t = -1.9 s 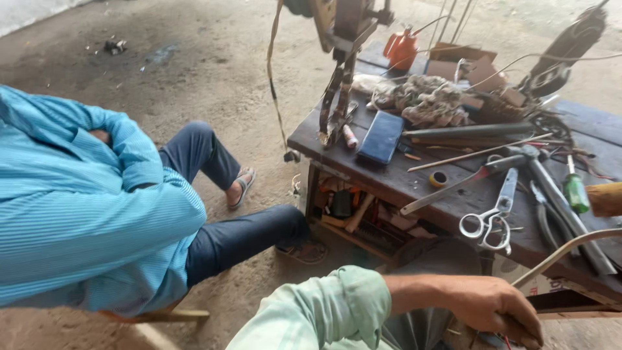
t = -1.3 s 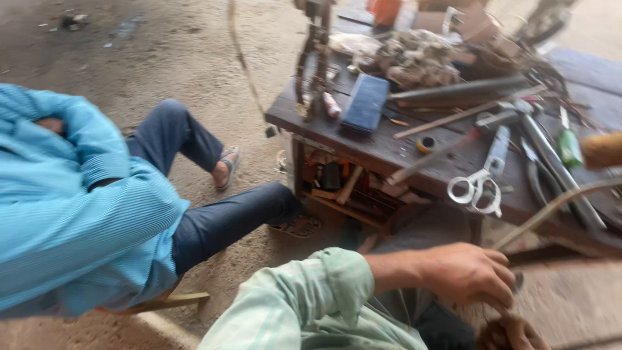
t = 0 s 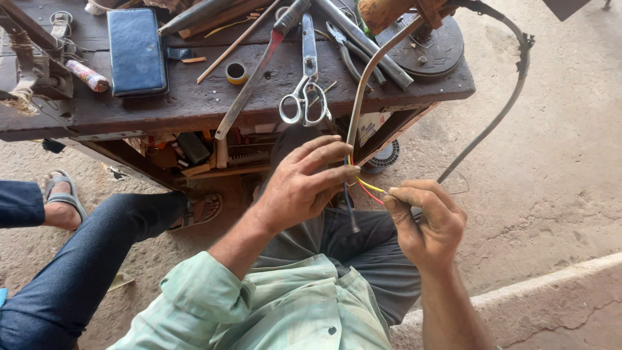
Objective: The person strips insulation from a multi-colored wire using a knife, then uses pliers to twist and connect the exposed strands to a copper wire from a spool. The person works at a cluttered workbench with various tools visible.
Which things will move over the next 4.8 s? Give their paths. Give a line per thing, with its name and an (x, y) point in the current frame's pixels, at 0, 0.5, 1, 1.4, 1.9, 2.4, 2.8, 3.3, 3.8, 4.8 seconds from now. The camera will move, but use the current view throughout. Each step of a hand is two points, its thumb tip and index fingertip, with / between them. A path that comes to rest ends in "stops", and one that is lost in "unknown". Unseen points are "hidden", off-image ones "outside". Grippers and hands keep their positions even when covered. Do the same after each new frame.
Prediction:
grey cable with multi-colored wires: (354, 122) (360, 107) (347, 113) (344, 123) (357, 123) (354, 124) (353, 123) (356, 124) (357, 122) (342, 120)
left hand: (342, 187)/(356, 167) (376, 173)/(377, 164) (365, 178)/(375, 169) (348, 199)/(364, 193) (369, 208)/(378, 198) (364, 206)/(373, 197) (361, 207)/(369, 197) (362, 204)/(371, 195) (363, 198)/(372, 191) (348, 201)/(353, 193)
right hand: (387, 198)/(394, 196) (355, 238)/(366, 230) (393, 182)/(398, 168) (376, 202)/(373, 208) (379, 211)/(393, 204) (381, 225)/(394, 209) (385, 212)/(376, 213) (374, 210)/(388, 206) (379, 210)/(391, 199) (375, 215)/(379, 206)

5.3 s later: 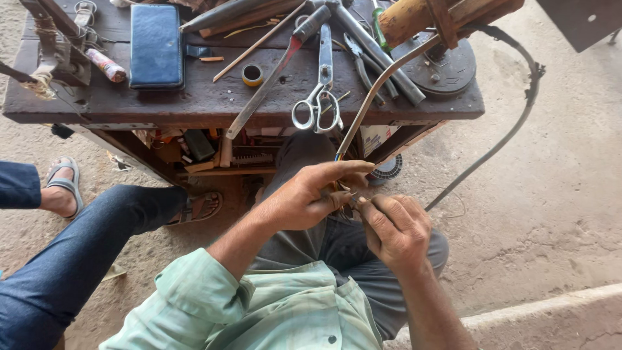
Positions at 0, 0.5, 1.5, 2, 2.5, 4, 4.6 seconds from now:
grey cable with multi-colored wires: (354, 128) (362, 136) (367, 138) (381, 147) (391, 146) (386, 126) (386, 126)
long blade knife with black handle: (278, 70) (278, 70) (278, 70) (278, 70) (277, 70) (305, 214) (367, 272)
left hand: (348, 200)/(369, 165) (353, 192)/(350, 192) (331, 263)/(330, 259) (294, 179)/(290, 176) (249, 124)/(231, 110) (223, 271)/(228, 265) (249, 247)/(261, 252)
right hand: (360, 208)/(363, 201) (345, 229)/(350, 226) (347, 185)/(339, 198) (364, 234)/(353, 248) (379, 252)/(367, 267) (297, 260)/(296, 245) (316, 289)/(312, 268)

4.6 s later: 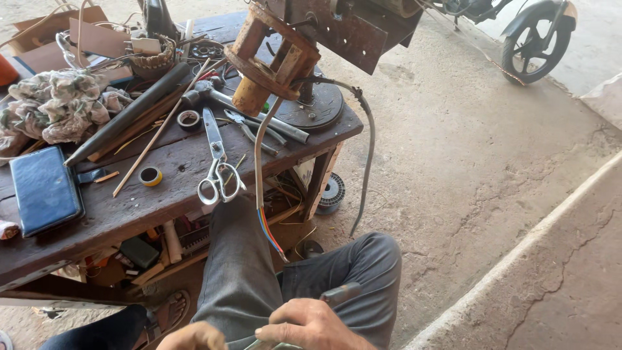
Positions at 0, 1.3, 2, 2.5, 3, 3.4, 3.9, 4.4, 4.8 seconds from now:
grey cable with multi-colored wires: (259, 177) (249, 184) (247, 195) (244, 200) (248, 204) (232, 202) (237, 206) (235, 205) (214, 207)
long blade knife with black handle: (311, 307) (349, 261) (339, 256) (348, 260) (360, 261) (385, 276) (388, 233) (372, 221) (397, 234)
left hand: (203, 337)/(219, 335) (265, 245)/(278, 222) (288, 264)/(296, 245) (295, 273)/(298, 255) (294, 278)/(301, 261) (280, 274)/(288, 258) (289, 283)/(296, 266) (295, 281)/(298, 265) (282, 275)/(283, 260)
right hand: (276, 346)/(263, 329) (341, 254)/(335, 253) (314, 258)/(325, 251) (313, 282)/(327, 270) (318, 290)/(340, 266) (323, 314)/(358, 295) (334, 290)/(351, 280) (320, 263)/(336, 259) (359, 268)/(366, 243)

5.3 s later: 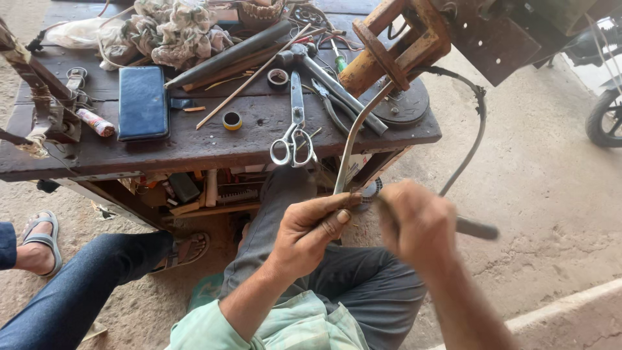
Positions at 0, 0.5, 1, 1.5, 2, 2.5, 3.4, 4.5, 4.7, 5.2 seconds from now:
grey cable with multi-colored wires: (347, 154) (343, 148) (348, 141) (345, 136) (342, 125) (338, 144) (346, 165) (326, 144) (329, 143) (329, 160)
long blade knife with black handle: (423, 215) (432, 174) (401, 209) (424, 166) (348, 163) (412, 180) (426, 270) (357, 215) (350, 225) (389, 281)
left hand: (348, 220)/(359, 200) (337, 210)/(345, 186) (338, 206)/(348, 185) (330, 198)/(339, 177) (295, 173)/(307, 156) (338, 201)/(348, 184) (377, 235)/(386, 225) (332, 226)/(341, 215) (323, 230)/(338, 214) (327, 234)/(340, 225)
right hand: (381, 189)/(389, 190) (387, 169)/(393, 170) (361, 185)/(370, 180) (382, 157)/(389, 158) (312, 158)/(319, 156) (388, 161)/(393, 166) (414, 242)/(412, 245) (338, 226)/(350, 192) (334, 221)/(341, 195) (355, 273)/(391, 235)

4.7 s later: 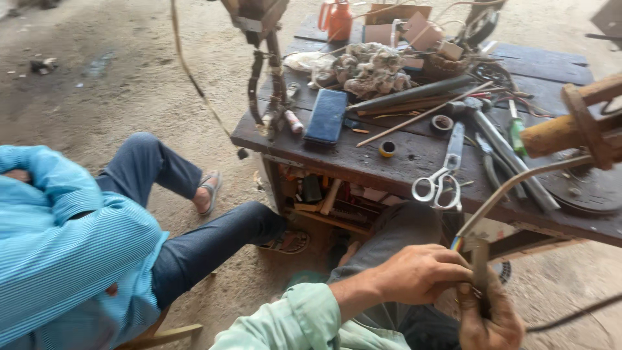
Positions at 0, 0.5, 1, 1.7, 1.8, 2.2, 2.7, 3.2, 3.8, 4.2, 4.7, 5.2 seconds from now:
grey cable with multi-colored wires: (489, 204) (485, 220) (479, 208) (485, 193) (485, 194) (501, 192) (495, 199) (494, 216) (491, 225) (484, 217) (464, 185) (481, 199)
long blade knife with black handle: (481, 297) outside outside (600, 343) (543, 298) (522, 247) outside (493, 318) outside outside outside (475, 344)
left hand: (448, 287)/(473, 279) (456, 293)/(477, 290) (435, 281)/(449, 277) (421, 216)/(432, 206) (419, 209)/(431, 196) (426, 232)/(436, 222) (440, 240)/(452, 230) (446, 284)/(464, 252) (446, 297)/(468, 257) (436, 285)/(452, 255) (390, 233)/(392, 200) (392, 265)/(408, 237)
right hand: (462, 284)/(481, 261) outside/(538, 334) outside/(521, 330) (596, 324)/(597, 307) (534, 276)/(540, 267) (469, 227)/(471, 225) (518, 208)/(530, 211) (459, 296)/(502, 269) (449, 347)/(507, 331) (427, 336)/(436, 325) (492, 340)/(479, 335) (463, 338)/(456, 344)

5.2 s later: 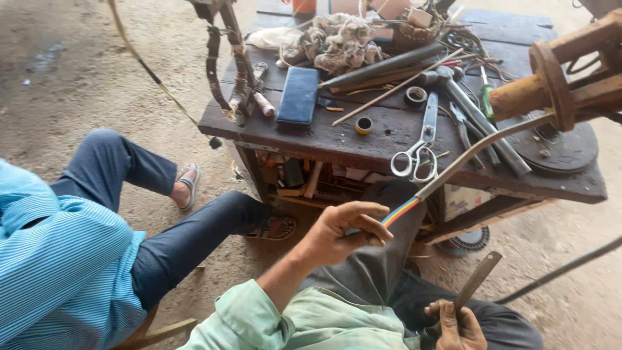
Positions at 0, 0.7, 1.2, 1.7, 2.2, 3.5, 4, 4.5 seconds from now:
grey cable with multi-colored wires: (455, 167) (455, 163) (455, 163) (455, 163) (455, 163) (472, 192) (465, 182) (459, 193)
long blade knife with black handle: (457, 304) (436, 287) (443, 290) (475, 247) (454, 84) stops
left hand: (374, 241)/(387, 211) (344, 261)/(355, 230) (335, 247)/(338, 232) (330, 243)/(333, 232) (329, 238)/(332, 229) (419, 248)/(419, 244) (415, 245)/(414, 238) (405, 261)/(410, 253)
right hand: (445, 300)/(439, 306) (407, 324)/(422, 313) (416, 324)/(433, 308) (448, 288)/(463, 272) (463, 209)/(478, 195) (393, 270)/(392, 273) (397, 267)/(393, 275) (431, 236)/(418, 240)

